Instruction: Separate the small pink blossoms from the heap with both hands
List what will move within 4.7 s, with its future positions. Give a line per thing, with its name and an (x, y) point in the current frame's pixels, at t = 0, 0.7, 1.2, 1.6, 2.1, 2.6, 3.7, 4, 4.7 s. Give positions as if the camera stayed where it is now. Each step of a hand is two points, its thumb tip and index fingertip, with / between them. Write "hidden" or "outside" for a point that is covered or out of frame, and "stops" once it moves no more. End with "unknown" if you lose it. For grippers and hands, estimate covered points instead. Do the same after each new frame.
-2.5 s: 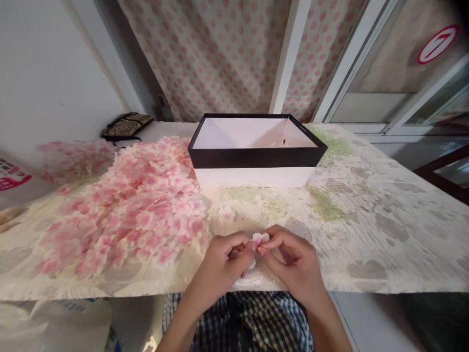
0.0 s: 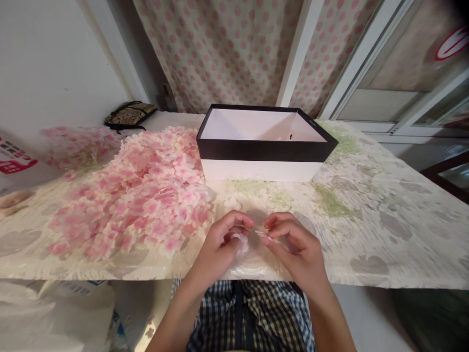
small pink blossom: (264, 235) (247, 258) (252, 247) (259, 240) (260, 239) (264, 244) (263, 249) (262, 249) (274, 239)
left hand: (241, 243)/(253, 227) (246, 246)/(240, 224) (245, 242)/(248, 219) (256, 238)/(257, 227) (258, 236)/(258, 228) (261, 241)/(259, 233) (260, 249)/(267, 244) (257, 247)/(267, 243) (208, 210)/(223, 205)
right hand: (266, 238)/(271, 244) (246, 260)/(245, 264) (256, 252)/(255, 256) (260, 245)/(261, 248) (260, 246)/(266, 251) (263, 242)/(265, 246) (266, 247)/(267, 253) (264, 247)/(266, 250) (271, 236)/(271, 236)

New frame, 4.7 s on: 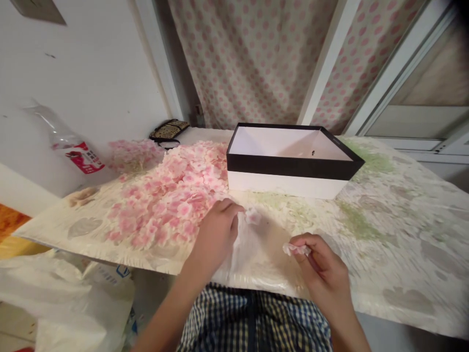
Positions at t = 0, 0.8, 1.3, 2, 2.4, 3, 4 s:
small pink blossom: (296, 249) (293, 251) (291, 249) (287, 252) (306, 247) (293, 264) (286, 265)
tiny pink flower center: hidden (257, 190) (258, 176) (257, 206) (268, 225) hidden hidden
left hand: (233, 214)/(246, 211) (259, 190)/(260, 196) (259, 179)/(259, 185) (257, 204)/(261, 208) (268, 226)/(272, 228) (284, 258)/(288, 262) (280, 261)/(283, 270)
right hand: (292, 246)/(293, 247) (294, 248)/(290, 250) (291, 247)/(288, 249) (289, 248)/(282, 251) (300, 249)/(301, 244) (293, 261)/(291, 263) (283, 263)/(287, 269)

